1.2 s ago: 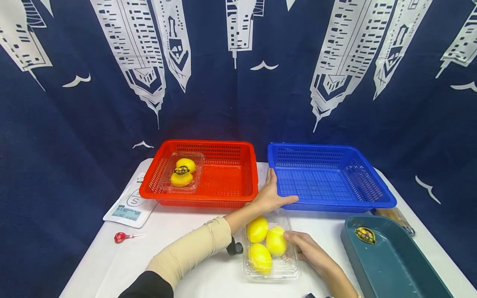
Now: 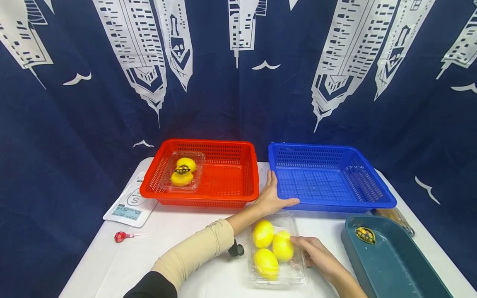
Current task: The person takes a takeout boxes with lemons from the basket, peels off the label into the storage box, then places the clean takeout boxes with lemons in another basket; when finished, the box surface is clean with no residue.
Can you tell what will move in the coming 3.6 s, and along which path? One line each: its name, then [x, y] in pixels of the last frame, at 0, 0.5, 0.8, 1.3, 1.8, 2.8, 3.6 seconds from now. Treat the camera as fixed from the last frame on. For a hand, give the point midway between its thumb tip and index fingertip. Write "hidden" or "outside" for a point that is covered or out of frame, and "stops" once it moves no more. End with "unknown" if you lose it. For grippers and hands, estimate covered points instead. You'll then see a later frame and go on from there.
clear plastic box with three lemons: [276, 250] [295, 255] [310, 255] [323, 230] [338, 201] [350, 166] hidden
right hand: [293, 241] [314, 245] [327, 245] [341, 213] [357, 185] [369, 154] unknown

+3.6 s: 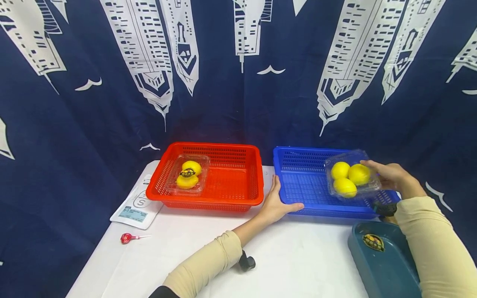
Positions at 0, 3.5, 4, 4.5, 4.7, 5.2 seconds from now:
left hand: [294, 188] [294, 188] [293, 188] [266, 177] [242, 175] [180, 174]

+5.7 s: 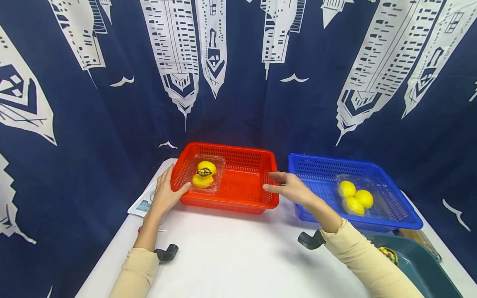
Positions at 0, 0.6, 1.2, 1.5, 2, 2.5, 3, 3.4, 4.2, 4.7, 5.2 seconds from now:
clear plastic box with two lemons: [205, 174] [205, 174] [205, 174] [205, 174] [205, 174] [205, 173] [206, 172] [206, 172] [207, 169] [216, 166] [233, 167]
black and yellow fruit label sticker: [204, 172] [204, 172] [204, 172] [204, 172] [204, 172] [204, 172] [204, 169] [203, 169] [203, 164] [214, 161] [231, 163]
right hand: [271, 180] [256, 171] [235, 158] [230, 158] [227, 165] [225, 172] [222, 168] [222, 166] [222, 160] [233, 157] [251, 157]

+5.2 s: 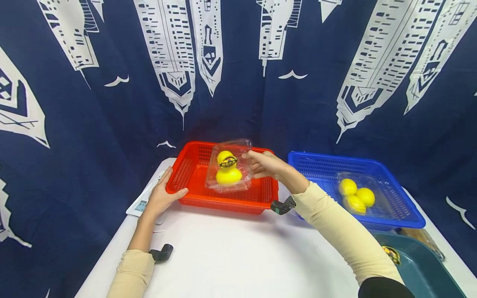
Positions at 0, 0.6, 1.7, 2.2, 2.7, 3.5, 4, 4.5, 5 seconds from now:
clear plastic box with two lemons: [230, 166] [250, 170] [287, 207] [287, 229] [291, 240] [293, 253] stops
black and yellow fruit label sticker: [229, 162] [250, 166] [287, 203] [289, 228] [293, 241] [292, 254] stops
right hand: [249, 156] [271, 164] [309, 201] [310, 225] [313, 234] [314, 247] stops

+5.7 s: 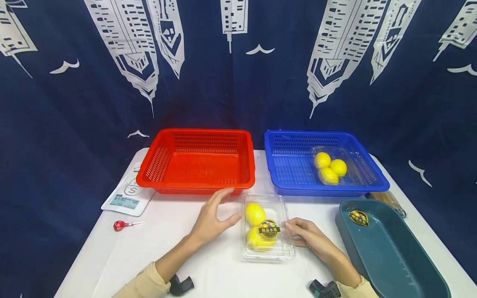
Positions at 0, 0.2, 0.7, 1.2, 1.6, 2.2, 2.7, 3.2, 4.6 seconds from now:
left hand: [240, 200] [248, 209] [247, 213] [251, 216] stops
right hand: [289, 225] [289, 225] [290, 224] [290, 225] [289, 224] [284, 217] [278, 218] [277, 221] [280, 224]

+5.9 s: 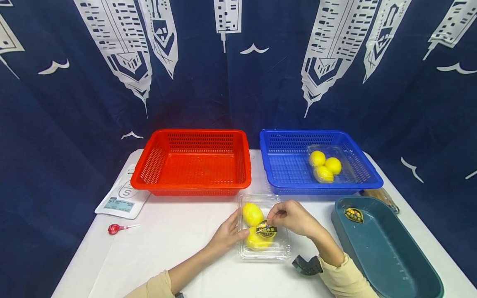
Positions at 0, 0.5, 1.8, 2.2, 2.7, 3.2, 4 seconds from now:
black and yellow fruit label sticker: [266, 228] [267, 229] [267, 229] [267, 229] [268, 229] [268, 228] [278, 227]
right hand: [276, 223] [275, 223] [277, 223] [278, 223] [278, 222] [278, 222] [288, 221]

